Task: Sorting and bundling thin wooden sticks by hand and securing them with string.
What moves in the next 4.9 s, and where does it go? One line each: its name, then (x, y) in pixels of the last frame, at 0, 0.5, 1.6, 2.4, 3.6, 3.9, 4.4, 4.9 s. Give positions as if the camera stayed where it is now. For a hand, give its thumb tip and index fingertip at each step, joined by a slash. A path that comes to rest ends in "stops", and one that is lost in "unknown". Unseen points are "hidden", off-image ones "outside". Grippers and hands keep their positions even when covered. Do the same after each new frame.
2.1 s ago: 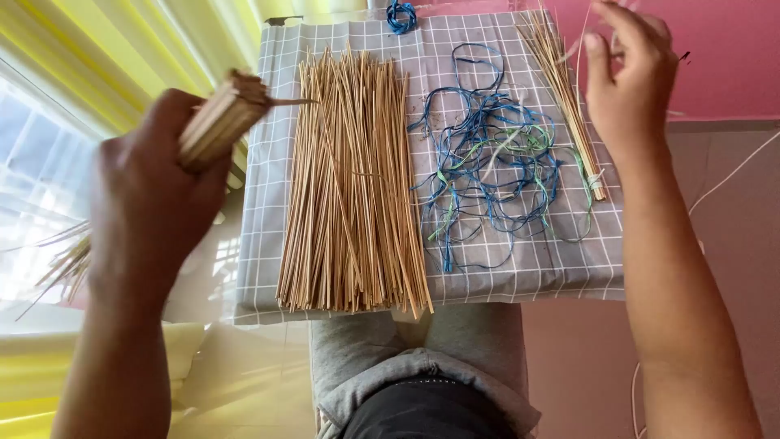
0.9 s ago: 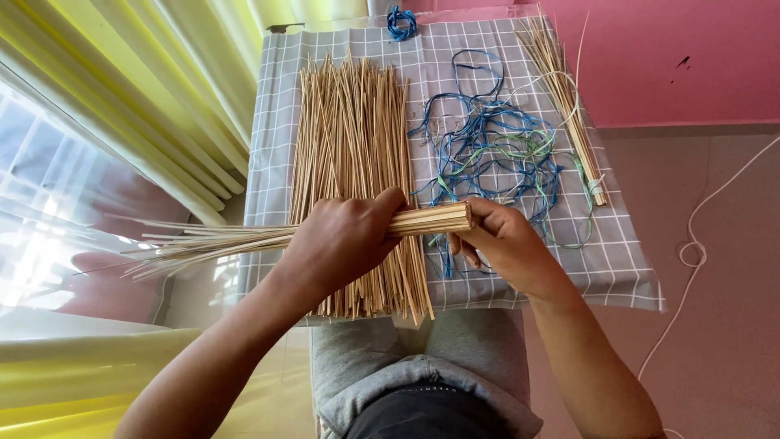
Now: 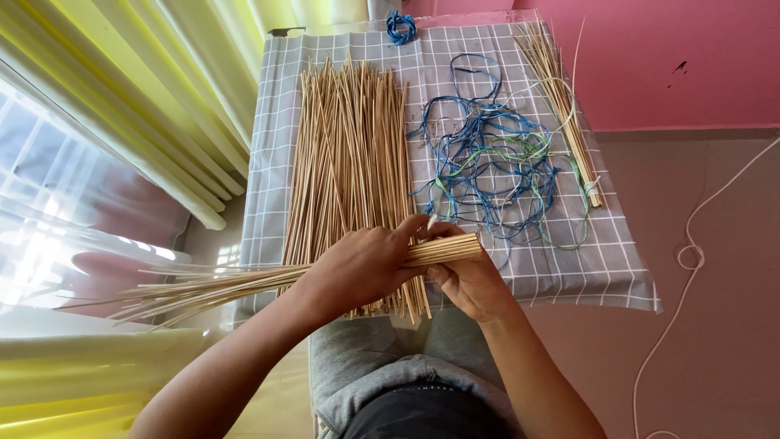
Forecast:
long bundle of thin wooden sticks: (290, 276) (291, 277) (294, 274) (280, 267) (287, 264) (312, 280) (321, 278) (302, 273)
white string: (485, 156) (475, 167) (473, 187) (474, 207) (468, 218) (455, 230) (460, 238) (480, 239)
left hand: (421, 268)/(421, 224) (428, 260)/(434, 218) (423, 267)/(438, 217) (402, 251)/(409, 228) (411, 240)/(407, 234) (449, 285)/(428, 274) (467, 310)/(433, 296) (441, 291)/(431, 259)
right hand: (436, 251)/(435, 232) (436, 247)/(438, 237) (434, 255)/(431, 242) (449, 270)/(441, 260) (440, 259)/(431, 255) (453, 217)/(446, 212) (467, 207)/(457, 204) (500, 234)/(483, 225)

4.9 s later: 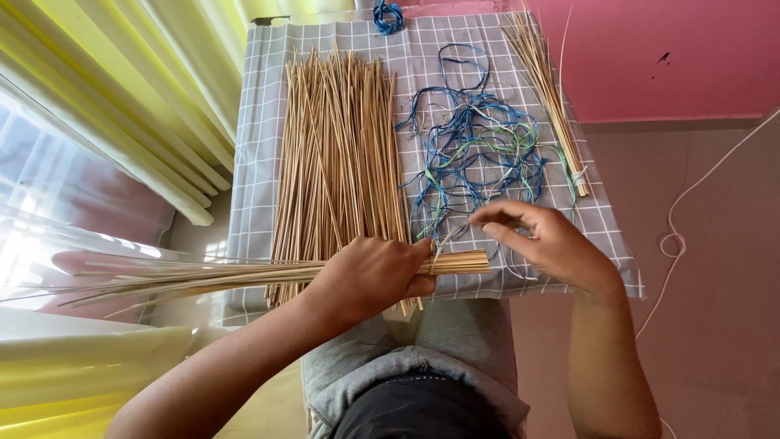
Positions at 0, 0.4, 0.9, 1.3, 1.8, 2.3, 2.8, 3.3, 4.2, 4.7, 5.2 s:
long bundle of thin wooden sticks: (290, 271) (278, 267) (274, 270) (275, 271) (276, 270) (281, 278) (275, 303) (241, 303) (264, 288) stops
white string: (469, 232) (482, 253) (469, 262) (489, 337) (490, 334) (465, 203) (417, 238) (406, 232) (413, 266) (436, 263) (441, 273)
left hand: (431, 285)/(421, 253) (425, 283)/(410, 253) (438, 289)/(411, 251) (447, 281)/(429, 239) (449, 281)/(436, 251) (441, 279)/(411, 261) (438, 317)/(407, 298) (391, 276)/(359, 270) (412, 264)/(403, 227) (416, 262)/(396, 249) (424, 266)/(395, 257)
right hand: (489, 226)/(472, 217) (467, 233)/(449, 215) (454, 238)/(441, 232) (457, 243)/(449, 237) (459, 248)/(448, 248) (492, 177)/(486, 173) (374, 194)/(369, 182) (390, 231)/(396, 212) (408, 256)/(406, 237) (473, 217)/(436, 215) (440, 216)/(438, 256)

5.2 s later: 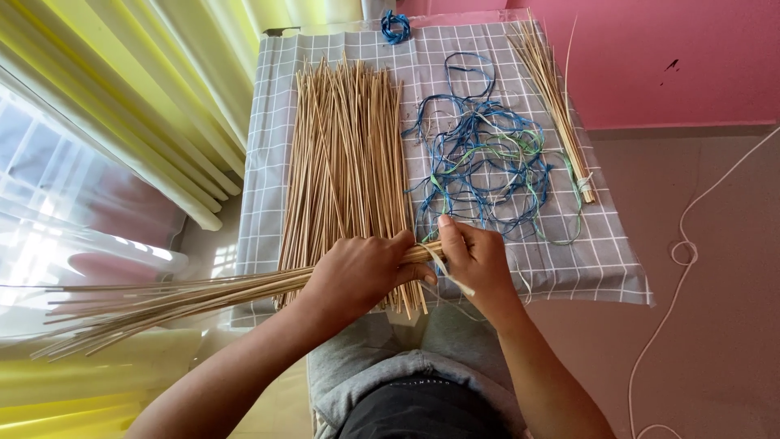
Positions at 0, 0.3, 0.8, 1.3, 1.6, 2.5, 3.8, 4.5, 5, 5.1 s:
long bundle of thin wooden sticks: (268, 284) (268, 280) (269, 277) (271, 275) (279, 270) (287, 275) (291, 278) (289, 276) (287, 269) (279, 268)
white string: (446, 276) (443, 276) (447, 278) (458, 281) (450, 261) (450, 257) (421, 257) (438, 252) (435, 245) (432, 246)
left hand: (429, 269)/(401, 259) (423, 239)/(397, 270) (421, 241)/(396, 271) (432, 247)/(408, 266) (424, 224)/(400, 256) (419, 220)/(400, 261) (427, 254)/(426, 241) (436, 250)/(424, 224) (432, 253)/(416, 232) (430, 254)/(413, 234)
right hand: (446, 219)/(444, 259) (455, 227)/(443, 261) (538, 180)/(474, 173) (489, 186)/(426, 192) (474, 213)/(430, 219) (427, 254)/(430, 271) (435, 251)/(450, 265) (439, 254)/(434, 253) (437, 262)/(434, 260) (449, 267)/(441, 258)

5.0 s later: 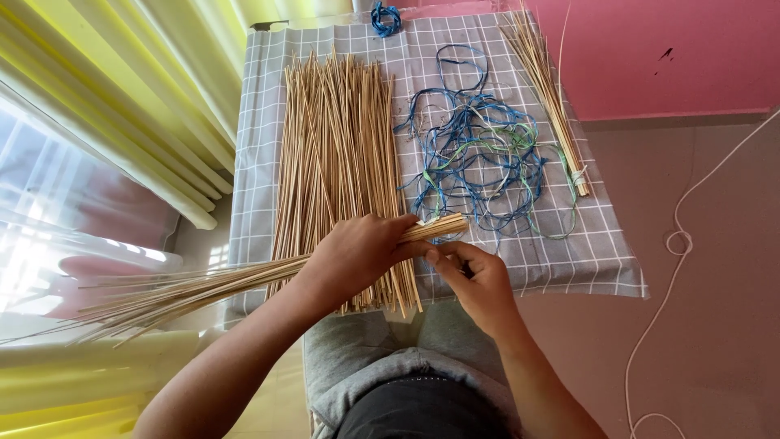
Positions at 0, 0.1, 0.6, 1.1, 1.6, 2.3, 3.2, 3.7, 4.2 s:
long bundle of thin wooden sticks: (278, 270) (270, 268) (281, 280) (279, 271) (262, 271) (278, 281) (280, 282) (263, 273) (254, 277)
white string: (429, 241) (426, 242) (437, 250) (424, 222) (426, 240) (417, 259) (435, 257) (413, 223) (422, 236)
left hand: (426, 249)/(410, 229) (424, 250)/(407, 230) (442, 281)/(421, 256) (424, 245)/(407, 228) (418, 258)/(400, 242) (425, 267)/(404, 256) (434, 279)/(411, 261) (410, 237)/(393, 232) (412, 256)/(394, 249)
right hand: (431, 259)/(429, 257) (443, 263)/(435, 254) (437, 228)/(433, 225) (429, 250)/(425, 245) (444, 248)/(433, 244) (432, 236)/(417, 235) (435, 245)/(432, 237) (424, 250)/(420, 247) (442, 235)/(439, 234)

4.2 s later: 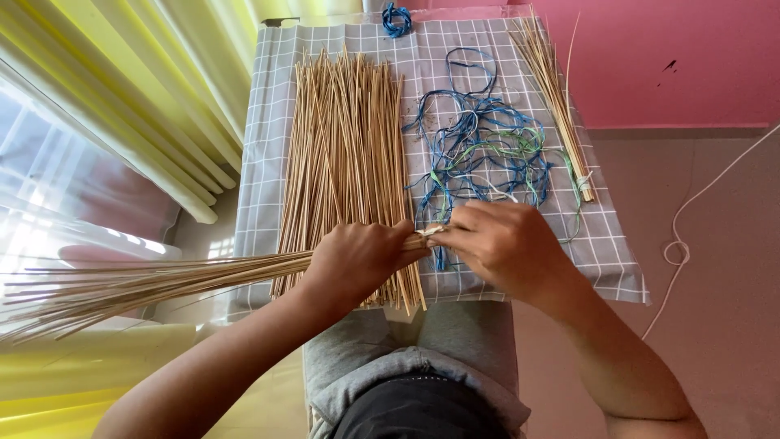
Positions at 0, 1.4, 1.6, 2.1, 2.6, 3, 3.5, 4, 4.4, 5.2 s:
long bundle of thin wooden sticks: (258, 268) (261, 258) (263, 263) (260, 274) (274, 283) (256, 270) (260, 285) (263, 276) (252, 283) (237, 268)
white string: (427, 233) (413, 221) (413, 219) (423, 241) (437, 259) (412, 227) (431, 255) (423, 235) (420, 243) (401, 218)
left hand: (416, 253)/(398, 245) (414, 235)/(392, 230) (415, 235)/(394, 230) (415, 256)/(399, 251) (434, 280)/(414, 261) (409, 246)/(388, 240) (423, 275)/(401, 262) (419, 256)/(398, 250) (414, 262)/(394, 252) (395, 237)/(376, 228)
right hand: (447, 232)/(444, 232) (434, 256)/(422, 244) (444, 256)/(430, 243) (436, 268)/(432, 262) (441, 237)/(435, 233) (427, 257)/(418, 253) (447, 244)/(439, 238) (428, 259)/(423, 257) (444, 238)/(438, 237) (427, 263)/(416, 250)

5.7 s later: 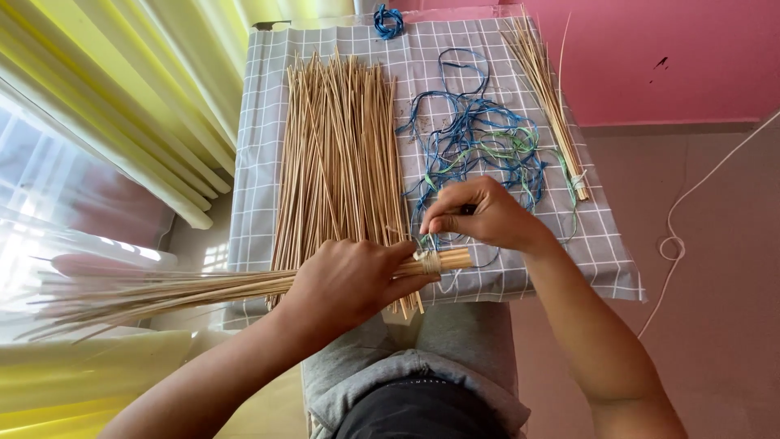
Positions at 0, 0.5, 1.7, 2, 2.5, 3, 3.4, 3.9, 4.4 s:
long bundle of thin wooden sticks: (262, 284) (247, 279) (241, 269) (255, 287) (231, 275) (252, 294) (228, 281) (236, 298) (241, 295)
white string: (428, 260) (403, 223) (405, 224) (426, 258) (402, 230) (425, 272) (407, 257) (410, 263) (422, 286)
left hand: (425, 284)/(403, 262) (401, 240)/(378, 238) (396, 241)/(379, 235) (418, 280)/(395, 268) (394, 250)/(375, 237) (417, 295)/(392, 277) (397, 275)/(364, 256) (407, 286)/(367, 271) (406, 304)/(386, 288)
right hand: (428, 228)/(424, 225) (432, 273)/(418, 256) (441, 268)/(426, 251) (437, 229)/(433, 227) (428, 281)/(415, 273) (430, 259)/(423, 259) (442, 283)/(442, 275) (423, 279)/(415, 289) (441, 273)/(435, 267)

